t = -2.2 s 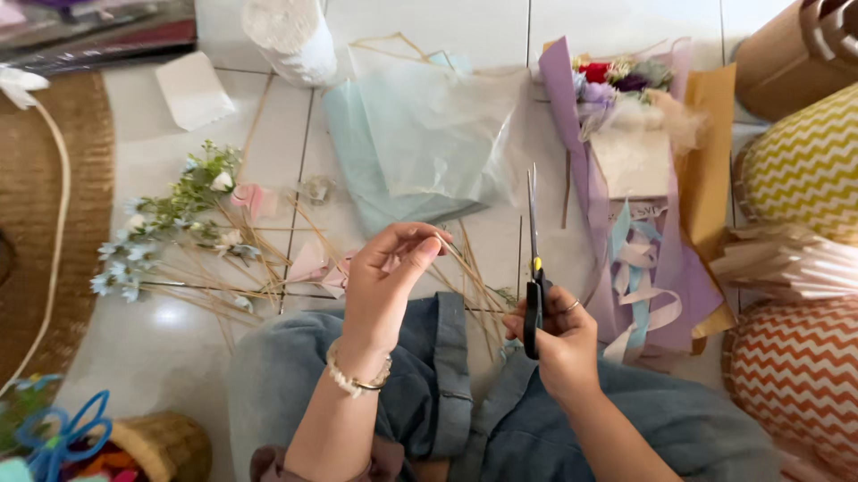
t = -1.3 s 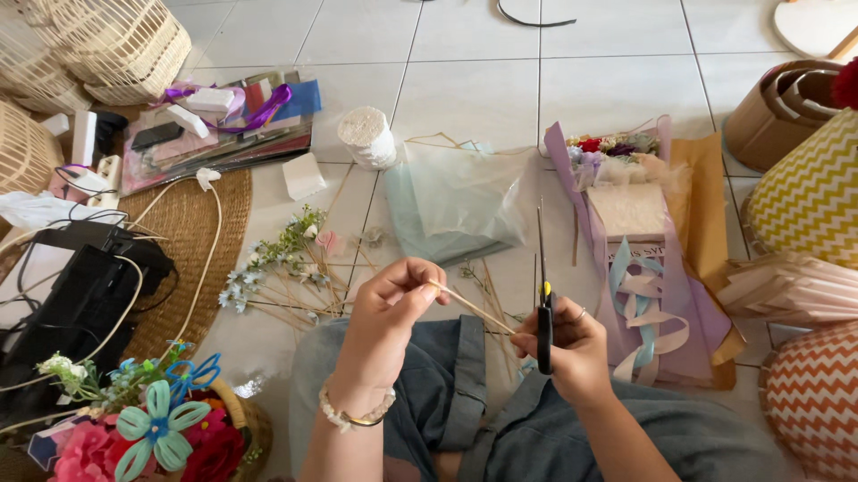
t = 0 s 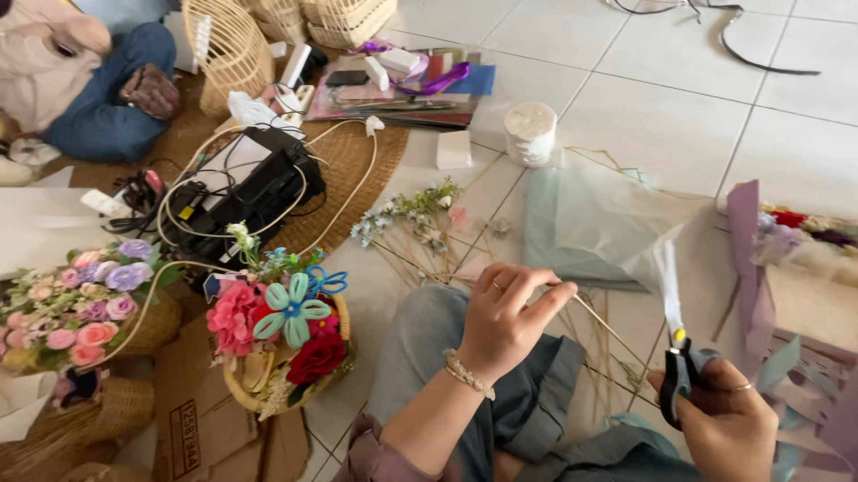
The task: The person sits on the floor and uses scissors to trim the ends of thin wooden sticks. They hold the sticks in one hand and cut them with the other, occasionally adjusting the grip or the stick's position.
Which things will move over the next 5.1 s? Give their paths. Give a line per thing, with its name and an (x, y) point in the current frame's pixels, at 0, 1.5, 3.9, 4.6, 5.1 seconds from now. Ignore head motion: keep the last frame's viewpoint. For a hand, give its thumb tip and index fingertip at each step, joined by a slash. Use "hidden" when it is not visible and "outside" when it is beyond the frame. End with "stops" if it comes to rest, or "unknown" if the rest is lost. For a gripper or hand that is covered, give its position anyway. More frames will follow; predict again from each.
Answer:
black-handled scissors: (678, 335) (630, 331) hidden hidden hidden
thin wooden stick: (598, 321) (564, 318) hidden hidden hidden
left hand: (560, 279)/(571, 287) (531, 273)/(532, 280) unknown
right hand: (656, 376)/(679, 371) (605, 375)/(632, 378) unknown

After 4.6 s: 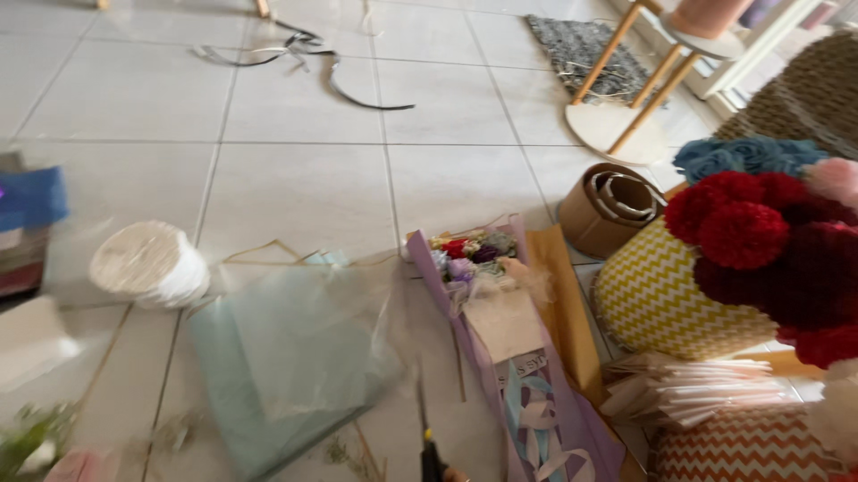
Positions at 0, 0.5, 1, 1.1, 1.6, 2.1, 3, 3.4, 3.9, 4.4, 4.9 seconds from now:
black-handled scissors: hidden hidden (434, 472) (435, 463) (411, 430) (406, 443) outside outside outside outside outside
thin wooden stick: hidden hidden (335, 480) (337, 468) outside outside outside outside outside outside outside

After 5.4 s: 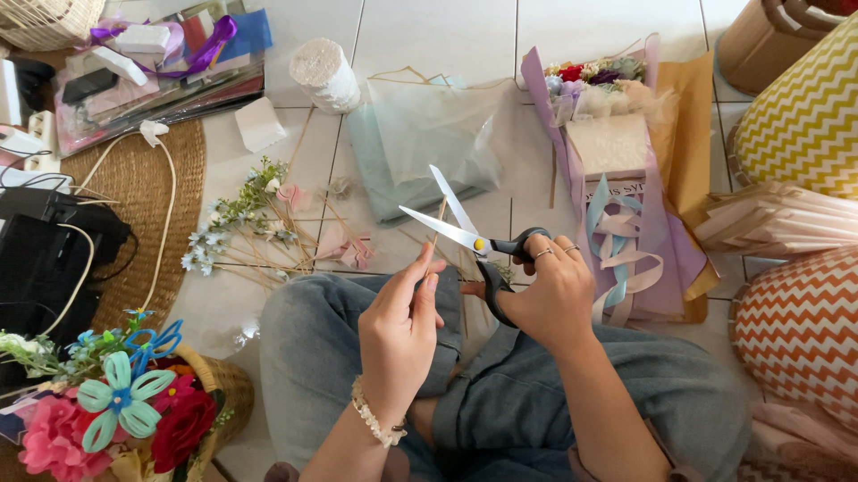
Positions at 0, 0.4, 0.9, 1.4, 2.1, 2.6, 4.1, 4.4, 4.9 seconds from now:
right hand: (462, 287)/(527, 268) (461, 283)/(533, 265) (464, 284)/(538, 262) (467, 282)/(543, 269) (467, 285)/(538, 276) (462, 293)/(530, 270) (466, 285)/(540, 260) (468, 284)/(541, 262) (472, 281)/(545, 267)

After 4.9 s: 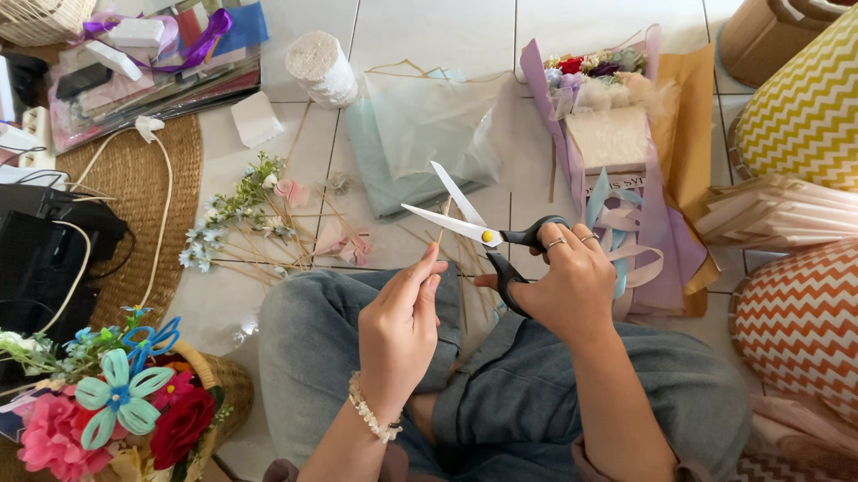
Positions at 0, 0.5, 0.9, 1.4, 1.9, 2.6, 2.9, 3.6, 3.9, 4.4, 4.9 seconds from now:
black-handled scissors: (488, 236) (488, 237) (488, 237) (484, 242) (485, 239) (486, 239) (486, 239) (537, 198) (475, 243) stops
thin wooden stick: (442, 229) (444, 231) (438, 229) (431, 229) (435, 228) (437, 228) (437, 232) (457, 243) (421, 228) (434, 237) (437, 236)
left hand: (424, 280)/(436, 250) (428, 282)/(434, 251) (424, 280)/(431, 251) (417, 281)/(424, 251) (424, 282)/(429, 251) (428, 278)/(433, 251) (427, 279)/(432, 251) (437, 297)/(443, 264) (410, 285)/(410, 255) (419, 287)/(424, 257) (426, 280)/(435, 252)
right hand: (471, 277)/(545, 262) (475, 277)/(544, 262) (515, 265)/(543, 266) (474, 283)/(543, 265) (472, 280)/(545, 268) (491, 265)/(537, 265) (492, 273)/(541, 266) (516, 240)/(570, 242) (459, 301)/(518, 269) (460, 289)/(523, 270) (455, 291)/(510, 273)

